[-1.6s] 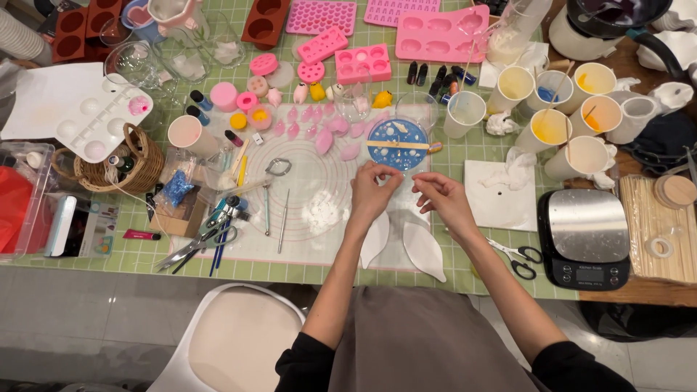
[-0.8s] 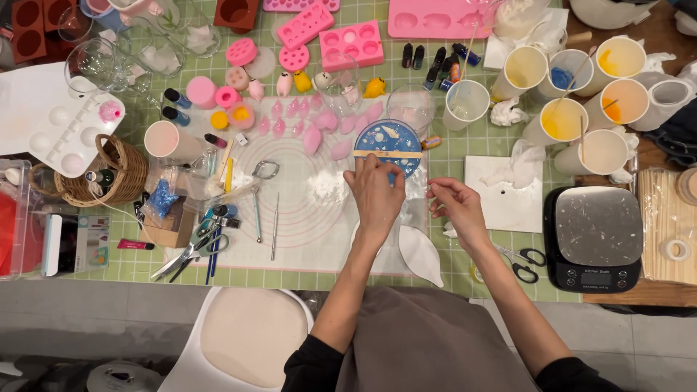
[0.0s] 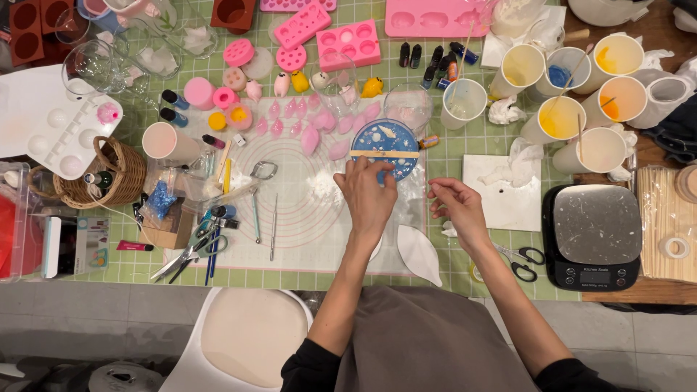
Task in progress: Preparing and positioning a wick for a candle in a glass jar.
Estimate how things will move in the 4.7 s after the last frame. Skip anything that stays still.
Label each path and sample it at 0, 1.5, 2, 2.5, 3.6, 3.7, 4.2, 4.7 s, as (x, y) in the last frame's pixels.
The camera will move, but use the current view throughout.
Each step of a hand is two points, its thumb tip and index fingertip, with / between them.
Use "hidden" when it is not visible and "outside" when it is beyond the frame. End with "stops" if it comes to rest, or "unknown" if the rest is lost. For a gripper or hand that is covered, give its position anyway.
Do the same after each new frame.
left hand: (391, 176)/(390, 172) (275, 206)/(269, 195) (339, 164)/(336, 151) (367, 161)/(366, 148) stops
right hand: (437, 188)/(430, 183) (443, 202)/(436, 194) (430, 160)/(432, 148) (407, 161)/(408, 146) (406, 163)/(409, 143) (406, 164)/(413, 138) (404, 164)/(412, 137) (399, 160)/(400, 141)

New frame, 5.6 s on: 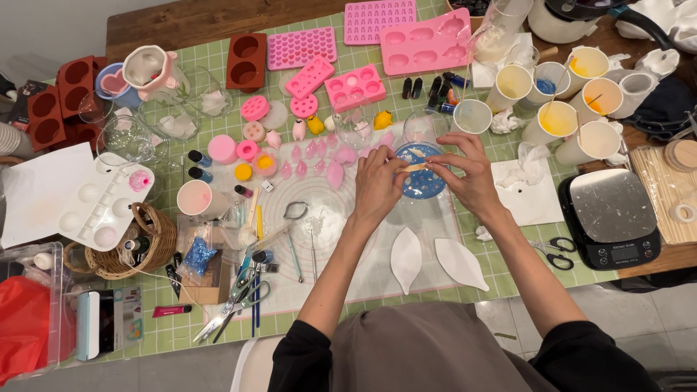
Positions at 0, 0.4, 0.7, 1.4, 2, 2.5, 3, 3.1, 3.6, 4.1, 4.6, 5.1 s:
large green-handled scissors: (233, 307) (233, 307) (233, 307) (233, 307) (233, 307) (233, 307) (233, 307) (233, 307) (233, 307) (222, 317) (276, 331) (482, 233)
left hand: (405, 176)/(406, 166) (405, 177)/(405, 167) (403, 180)/(404, 171) (402, 180)/(404, 171) (404, 180)/(404, 169) (402, 180)/(403, 167) (377, 165)/(377, 153) (365, 167)/(364, 157) (211, 316)/(220, 321) (190, 331)/(184, 325) (172, 303)/(169, 296) (354, 189)/(354, 178)
right hand: (431, 170)/(429, 160) (431, 170)/(430, 160) (431, 170)/(430, 161) (435, 174)/(434, 157) (493, 170)/(486, 162) (505, 179)/(498, 172) (580, 257)/(579, 241) (574, 258)/(571, 243) (424, 251)/(417, 243) (256, 314)/(232, 307) (304, 330)/(302, 311) (517, 257)/(512, 237)

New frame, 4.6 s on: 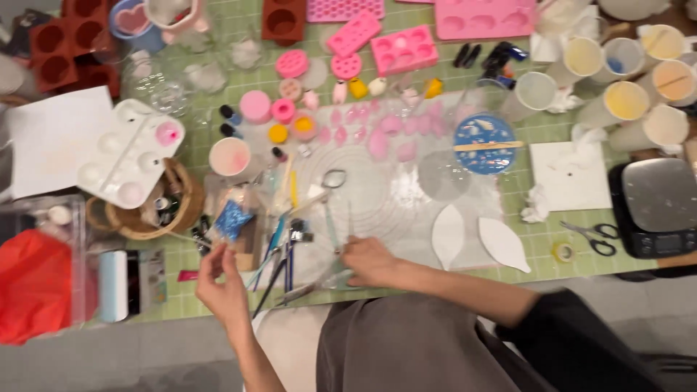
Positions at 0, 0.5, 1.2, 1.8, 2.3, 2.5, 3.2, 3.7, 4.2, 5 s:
wooden wick-holder stick: (488, 146) (488, 146) (486, 135) (484, 138) (487, 136) (488, 136) (491, 137) (491, 138) (492, 137) (496, 133)
large green-handled scissors: (325, 283) (544, 193) (550, 142) (519, 137) (511, 133) (515, 134) (515, 135) (511, 137) (511, 136) (516, 132)
left hand: (229, 252)/(225, 245) (440, 138)/(442, 125) (500, 139)/(496, 124) (497, 135)/(496, 128) (490, 134)/(490, 129) stops
right hand: (354, 282)/(352, 264) (580, 217)/(577, 197) (567, 176)/(597, 139) (534, 172)/(561, 136) (530, 163)/(549, 133) (524, 168)/(549, 132) (527, 168)/(551, 134) (537, 160)/(552, 135) (537, 158)/(553, 135) (529, 158)/(556, 134)

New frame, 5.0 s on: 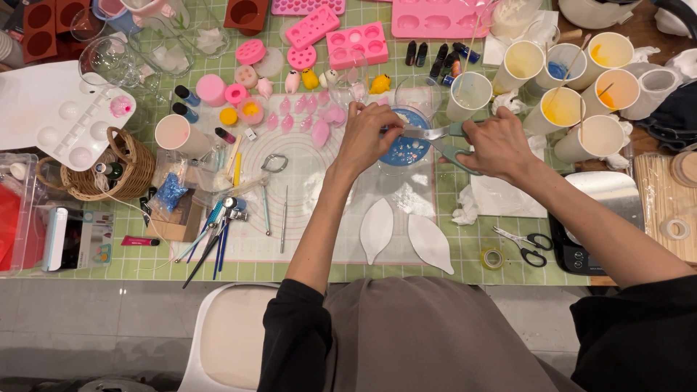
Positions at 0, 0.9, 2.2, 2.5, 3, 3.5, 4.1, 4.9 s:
large green-handled scissors: (436, 135) (425, 220) (421, 215) stops
left hand: (400, 132)/(399, 131) (358, 138)/(361, 128) (375, 143)/(378, 139) (375, 143)/(381, 134) (376, 145)/(381, 142) (374, 146)/(381, 139) (374, 146)/(379, 138) (370, 148)/(371, 141)
right hand: (449, 162)/(476, 141) (453, 236)/(452, 211) (434, 137)/(430, 146) (433, 142)/(430, 147) stops

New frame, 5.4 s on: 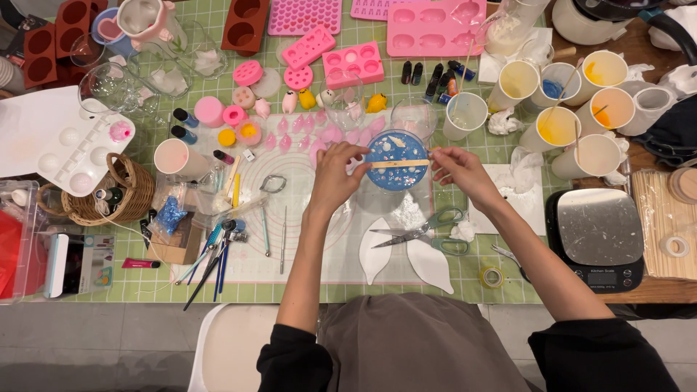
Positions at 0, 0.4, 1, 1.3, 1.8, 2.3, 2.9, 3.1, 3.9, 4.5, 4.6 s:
small clear bag of white pieces: (217, 200) (217, 200) (217, 200) (217, 200) (217, 200) (217, 200) (217, 200) (217, 200) (209, 194) (281, 218) (281, 218)
left hand: (371, 168)/(370, 154) (341, 171)/(350, 164) (339, 140)/(361, 143) (359, 123)/(379, 129) (369, 119)/(387, 130) (296, 168)/(299, 162) (192, 253)/(189, 252) (203, 216)/(206, 215) (186, 185)/(189, 183) (215, 205)/(227, 206) (213, 208)/(227, 206)
right hand: (438, 155)/(430, 158) (443, 144)/(420, 153) (439, 177)/(421, 173) (434, 186)/(417, 181) (431, 191)/(420, 180) (428, 235)/(423, 233) (353, 270)/(352, 265) (330, 273)/(330, 268) (319, 260)/(319, 255) (279, 223)/(271, 225) (281, 222)/(276, 227)

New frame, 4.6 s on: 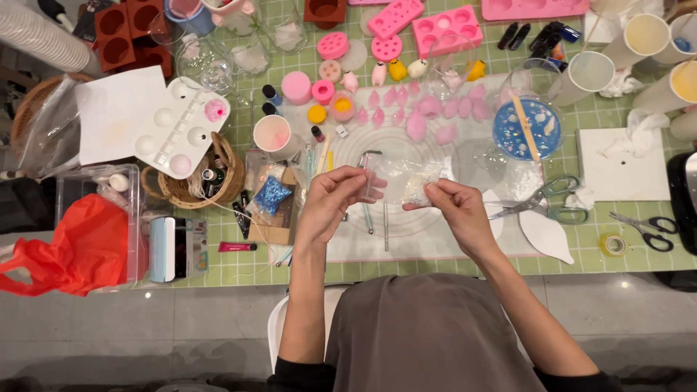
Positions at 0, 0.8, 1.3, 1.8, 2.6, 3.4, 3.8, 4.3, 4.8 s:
small clear bag of white pieces: (409, 187) (402, 203) (334, 188) (310, 171) (291, 165) (339, 171) stops
left hand: (358, 177)/(370, 174) (399, 210)/(395, 212) (330, 200)/(327, 206) (279, 180)/(263, 173) (271, 179)/(274, 173) (427, 212)/(421, 208) (470, 230)/(469, 233) (531, 232)/(524, 235) (564, 230)/(559, 232)
right hand: (428, 189)/(416, 196) (405, 199)/(406, 200) (339, 179)/(341, 183) (323, 153)/(318, 150) (330, 168)/(317, 168) (433, 216)/(429, 217) (472, 239)/(474, 241) (529, 233)/(527, 239) (571, 230)/(568, 234)

